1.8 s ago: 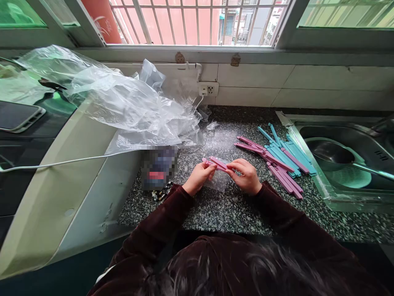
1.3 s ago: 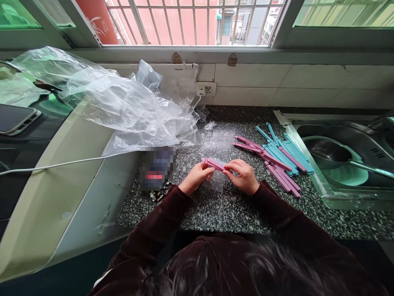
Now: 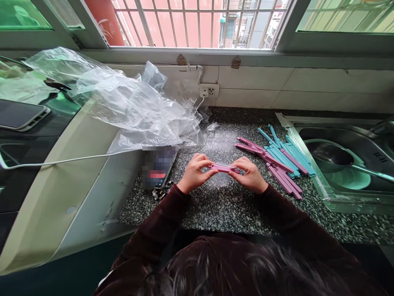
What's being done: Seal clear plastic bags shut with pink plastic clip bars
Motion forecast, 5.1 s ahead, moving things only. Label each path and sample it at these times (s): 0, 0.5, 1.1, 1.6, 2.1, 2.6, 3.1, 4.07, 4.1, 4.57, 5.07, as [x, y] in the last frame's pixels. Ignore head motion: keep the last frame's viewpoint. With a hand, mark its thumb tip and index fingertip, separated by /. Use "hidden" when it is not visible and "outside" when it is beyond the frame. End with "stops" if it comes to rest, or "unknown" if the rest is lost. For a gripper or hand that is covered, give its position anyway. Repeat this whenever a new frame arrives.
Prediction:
pink plastic clip bar: [222, 168] [222, 168] [226, 162] [227, 162] [221, 170] [221, 166] [219, 165] [238, 138] [241, 135] [255, 115] [250, 114]
small clear plastic bag: [220, 174] [221, 175] [224, 171] [224, 170] [219, 177] [218, 173] [216, 172] [230, 145] [232, 143] [245, 118] [242, 114]
left hand: [219, 170]/[216, 167] [219, 170]/[216, 169] [221, 173]/[217, 178] [218, 171]/[213, 176] [222, 172]/[216, 172] [217, 164]/[214, 167] [216, 163]/[212, 165] [230, 151]/[226, 154] [230, 148]/[227, 152] [241, 124]/[236, 113] [237, 124]/[240, 119]
right hand: [228, 172]/[228, 170] [228, 171]/[229, 171] [233, 166]/[236, 169] [234, 167]/[236, 169] [226, 174]/[229, 174] [223, 176]/[224, 179] [229, 169]/[233, 160] [244, 149]/[248, 150] [245, 147]/[250, 148] [254, 123]/[260, 124] [250, 120]/[255, 121]

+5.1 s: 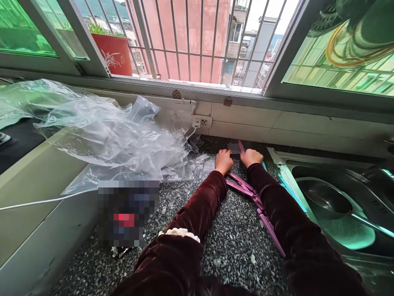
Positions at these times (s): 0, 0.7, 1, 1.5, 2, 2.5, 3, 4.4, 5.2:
small clear plastic bag: [202, 160] [202, 160] [202, 160] [201, 161] [204, 166] [210, 198] [210, 219] [207, 217] [198, 236]
left hand: [228, 158]/[232, 152] [228, 161]/[230, 159] [219, 163]/[220, 159] [198, 166]/[195, 164] [202, 170]/[200, 169] [207, 209]/[206, 207] [201, 212]/[204, 207] [189, 206]/[192, 205] [195, 214]/[194, 218]
right hand: [241, 154]/[247, 156] [240, 154]/[247, 155] [231, 153]/[233, 153] [202, 165]/[206, 162] [208, 166]/[209, 166] [216, 192]/[216, 191] [216, 217]/[215, 216] [222, 232]/[219, 235] [215, 228]/[209, 222]

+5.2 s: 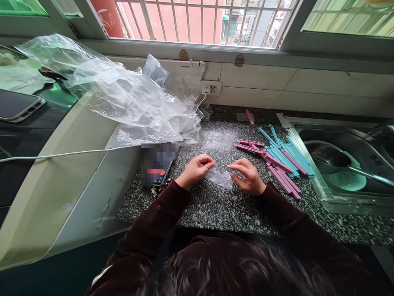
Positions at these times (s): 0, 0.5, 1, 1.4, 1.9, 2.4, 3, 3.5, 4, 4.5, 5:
small clear plastic bag: [220, 177] [220, 180] [220, 177] [219, 173] [221, 174] [224, 168] [220, 160] [222, 174] [222, 176] [221, 178] [223, 180]
left hand: [214, 163]/[213, 167] [216, 165]/[215, 168] [214, 163]/[213, 166] [211, 160]/[209, 163] [217, 164]/[214, 167] [217, 170]/[213, 174] [213, 158]/[210, 161] [217, 168]/[215, 167] [217, 171]/[213, 174] [217, 167]/[213, 171] [219, 170]/[215, 173]
right hand: [232, 173]/[227, 168] [228, 175]/[226, 174] [232, 173]/[229, 175] [237, 170]/[237, 174] [227, 169]/[228, 170] [232, 163]/[235, 169] [226, 171]/[226, 163] [228, 172]/[234, 177] [230, 169]/[233, 175] [228, 173]/[231, 179] [230, 170]/[231, 174]

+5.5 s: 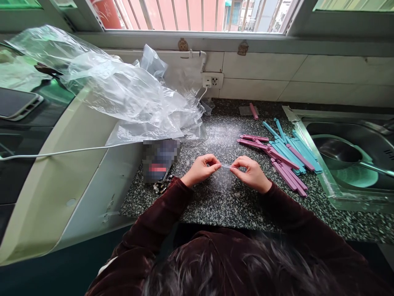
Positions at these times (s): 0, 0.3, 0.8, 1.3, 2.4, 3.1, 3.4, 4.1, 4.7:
right hand: [230, 168]/[232, 172] [229, 167]/[232, 172] [228, 168]/[231, 172] [228, 168]/[231, 173] [230, 167]/[232, 171] [238, 161]/[241, 167] [238, 161]/[240, 166] [235, 163]/[237, 168] [232, 165]/[234, 169]

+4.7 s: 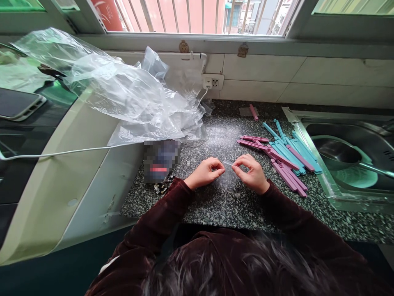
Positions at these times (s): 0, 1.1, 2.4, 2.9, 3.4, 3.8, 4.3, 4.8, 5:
small clear plastic bag: [227, 174] [226, 172] [214, 167] [217, 171] [217, 171] [217, 171] [216, 175] stops
pink plastic clip bar: [250, 144] [253, 144] [230, 154] [223, 161] [223, 160] [222, 159] [222, 162] [222, 162] [224, 164]
left hand: [224, 170]/[222, 173] [221, 167]/[218, 170] [213, 157]/[216, 157] [216, 160]/[219, 161] [216, 161]/[221, 161] [217, 163]/[221, 161] [221, 160]/[218, 165] stops
right hand: [233, 166]/[234, 170] [256, 146]/[256, 144] [238, 158]/[238, 157] [231, 166]/[231, 166] [232, 164]/[230, 167] [233, 162]/[232, 170] [231, 163]/[231, 171] [228, 168]/[231, 165] [226, 169]/[229, 165]

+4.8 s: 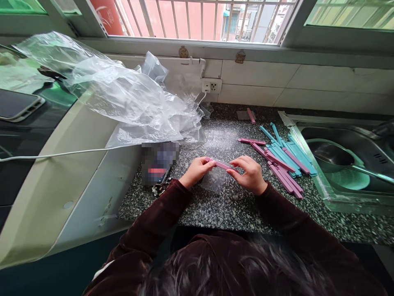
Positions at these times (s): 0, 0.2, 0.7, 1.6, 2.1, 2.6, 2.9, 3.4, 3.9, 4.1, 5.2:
left hand: [219, 161]/[215, 167] [220, 162]/[216, 169] [220, 162]/[213, 169] [211, 156]/[210, 168] [215, 156]/[210, 167] [214, 156]/[213, 164] stops

